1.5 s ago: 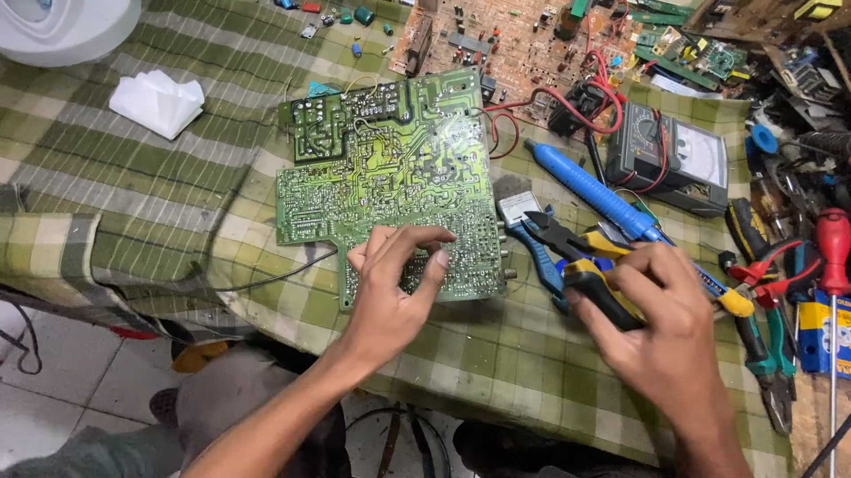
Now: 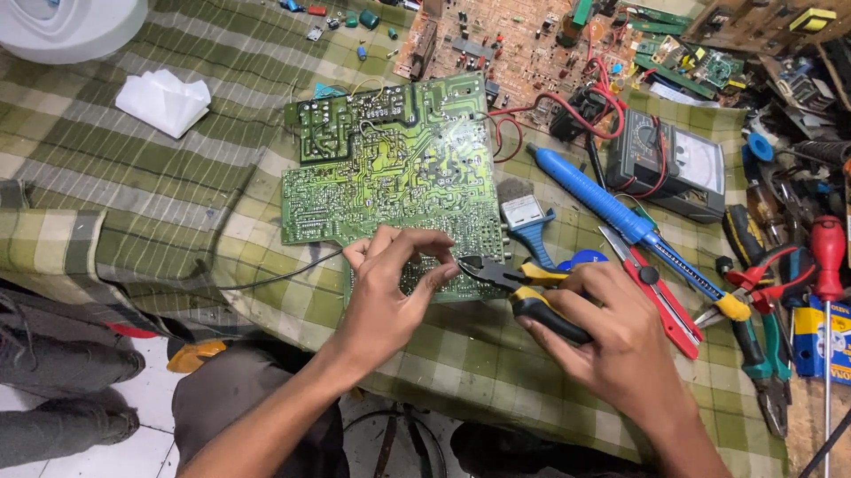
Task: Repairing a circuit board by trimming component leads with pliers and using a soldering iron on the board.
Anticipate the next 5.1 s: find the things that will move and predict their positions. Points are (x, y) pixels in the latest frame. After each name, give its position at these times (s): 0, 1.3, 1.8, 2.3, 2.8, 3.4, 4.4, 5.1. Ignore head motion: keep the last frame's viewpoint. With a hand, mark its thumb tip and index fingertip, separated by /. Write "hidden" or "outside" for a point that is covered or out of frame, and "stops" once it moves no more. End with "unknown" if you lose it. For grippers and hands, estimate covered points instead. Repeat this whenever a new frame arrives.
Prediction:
yellow and black cutting pliers: (525, 283) (519, 289) (513, 293) (502, 322) (508, 346) (509, 339) (510, 334) (546, 337)
left hand: (455, 276)/(449, 242) (453, 270)/(453, 256) (449, 269)/(454, 257) (450, 281)/(455, 270) (457, 284)/(462, 280) (464, 281)/(467, 278) (467, 278)/(469, 278) (474, 275)/(477, 274)
right hand: (526, 320)/(549, 304) (519, 321)/(548, 317) (516, 327)/(539, 323) (504, 352)/(533, 367) (498, 369)/(521, 382) (498, 361)/(523, 381) (497, 360)/(517, 373) (540, 362)/(542, 381)

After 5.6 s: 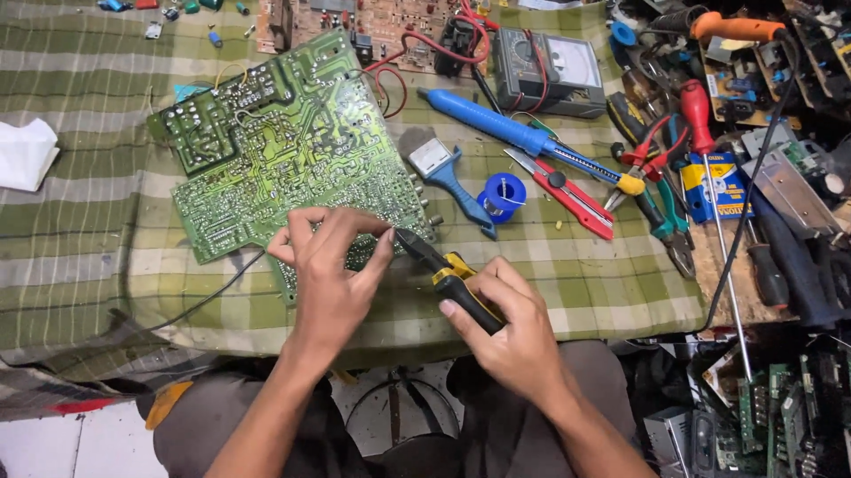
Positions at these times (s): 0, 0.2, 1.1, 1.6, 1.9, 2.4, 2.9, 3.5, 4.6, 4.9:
yellow and black cutting pliers: (448, 272) (448, 271) (497, 256) stops
left hand: (394, 233)/(385, 227) (394, 234)/(385, 227) (365, 247)/(357, 226) (361, 247)/(357, 231) (363, 246)/(360, 236) (362, 250)/(374, 237) (369, 253)/(369, 253) (367, 258)/(371, 261) (362, 250)/(361, 239) (352, 248)/(350, 242)
right hand: (445, 305)/(459, 307) (443, 302)/(460, 302) (487, 391)/(560, 397) (610, 361)/(606, 304) (374, 270)/(367, 253) (383, 249)/(380, 247) (391, 260)/(394, 253) (389, 264)/(395, 256) (636, 301)/(627, 337) unknown

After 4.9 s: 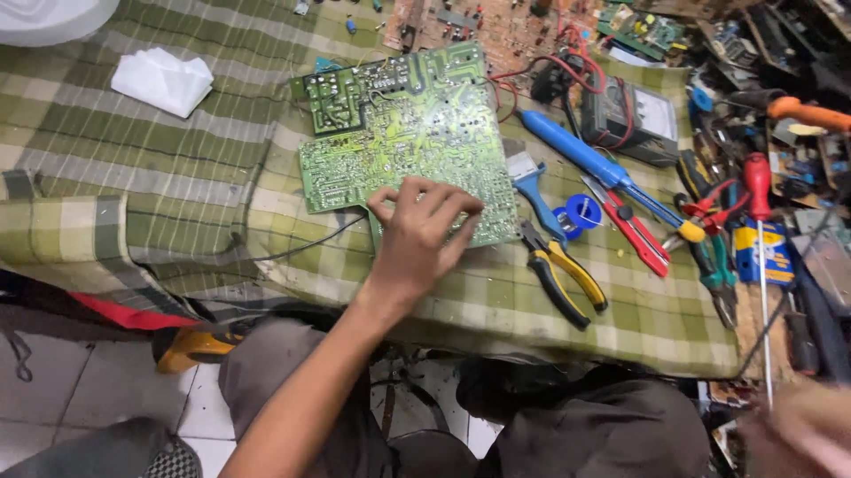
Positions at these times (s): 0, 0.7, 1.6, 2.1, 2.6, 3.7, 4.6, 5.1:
short thin wire: hidden (464, 204) (455, 208) (456, 217) (461, 204) (479, 200) (484, 200) (486, 200)
left hand: (475, 214)/(476, 208) (456, 205)/(454, 202) (428, 213)/(430, 215) (449, 228)/(448, 216) (449, 205)/(452, 205) (472, 204)/(473, 201) (465, 203)/(476, 198) (477, 202)/(479, 197)

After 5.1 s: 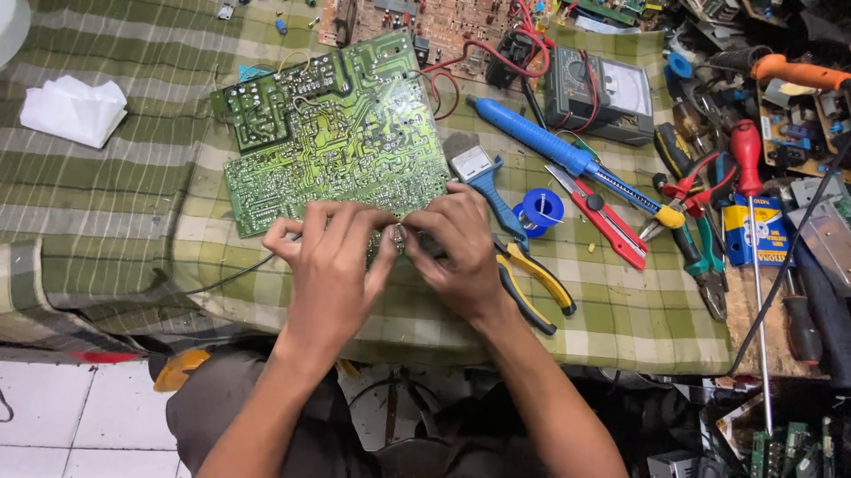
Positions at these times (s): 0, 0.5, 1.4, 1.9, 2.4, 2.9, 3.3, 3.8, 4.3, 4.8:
large green circuit board: (340, 149) (340, 149) (340, 149) (340, 149) (340, 149) (340, 149) (340, 149) (340, 149) (351, 155) (347, 165)
short thin wire: (400, 226) (402, 230) (396, 237) (397, 235) (412, 227) (420, 227) (418, 228) (422, 224) (436, 221) hidden
left hand: (388, 230)/(390, 224) (400, 237)/(395, 230) (389, 248)/(392, 236) (383, 241)/(388, 247) (392, 228)/(405, 219) (411, 229)/(407, 226) (411, 229)/(406, 226) (415, 222)/(416, 222) (429, 235)/(428, 218) (447, 238)/(452, 226)
right hand: (402, 228)/(405, 223) (401, 231)/(405, 227) (396, 239)/(400, 235) (396, 239)/(397, 236) (416, 232)/(421, 229) (421, 227)/(429, 223) (422, 226)/(429, 222) (425, 225)/(426, 223) (448, 223)/(447, 220) (504, 300)/(528, 280)

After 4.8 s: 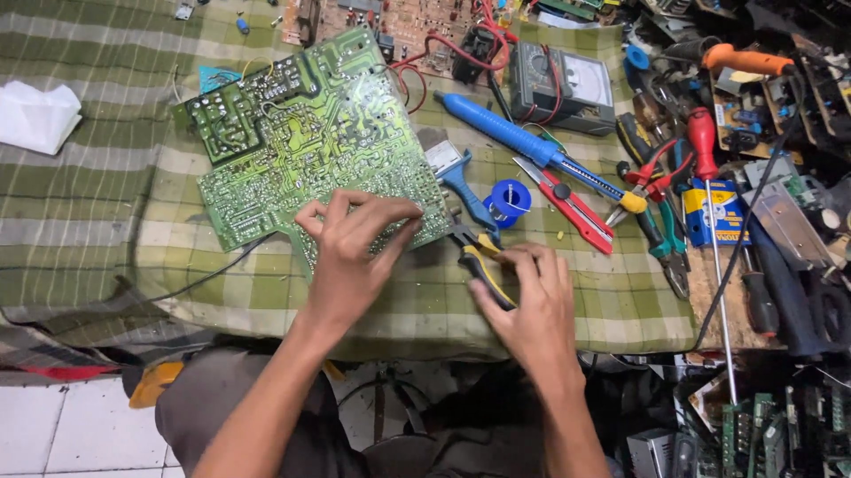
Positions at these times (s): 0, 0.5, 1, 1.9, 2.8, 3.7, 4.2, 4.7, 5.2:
yellow and black cutting pliers: (483, 258) (539, 287) (486, 267) (470, 267) (468, 263) (471, 271) (466, 264) (509, 243) (460, 198)
left hand: (418, 222)/(422, 209) (416, 229)/(411, 210) (407, 231)/(416, 219) (407, 231)/(419, 226) (403, 229)/(416, 221) (401, 230)/(415, 224) (397, 233)/(410, 226) (390, 239)/(397, 230) (380, 215)/(371, 204)
right hand: (478, 282)/(501, 262) (551, 313)/(544, 307) (483, 287)/(503, 291) (462, 280)/(482, 284) (463, 277)/(481, 284) (454, 284)/(482, 257) (452, 284)/(461, 260) (488, 259)/(514, 227) (457, 210)/(483, 209)

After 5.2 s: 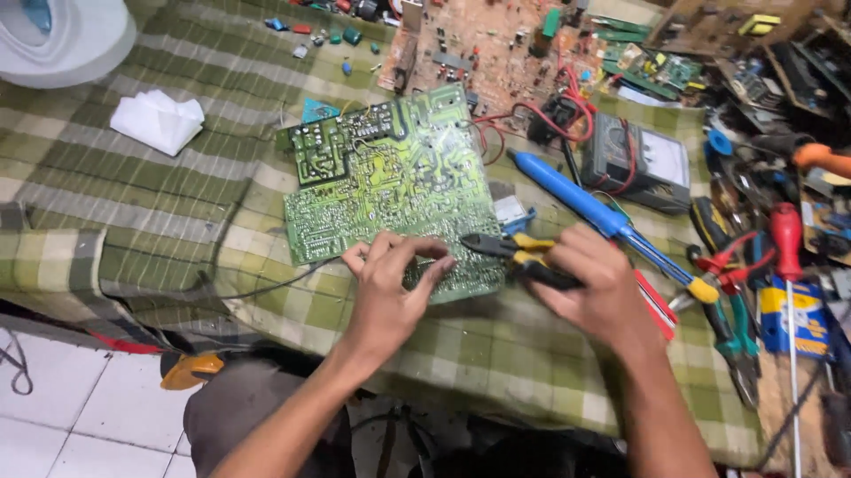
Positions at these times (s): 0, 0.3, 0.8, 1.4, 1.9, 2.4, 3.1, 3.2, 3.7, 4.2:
yellow and black cutting pliers: (523, 254) (527, 261) (518, 266) (515, 268) stops
right hand: (525, 269)/(553, 273) (528, 282)/(558, 289) (521, 286)/(558, 290) (519, 290)/(557, 290) (517, 290)/(558, 292) (519, 292)/(561, 296) (521, 298)/(539, 248) (527, 296)/(532, 257) (524, 299)/(531, 264) (529, 286)/(546, 285)

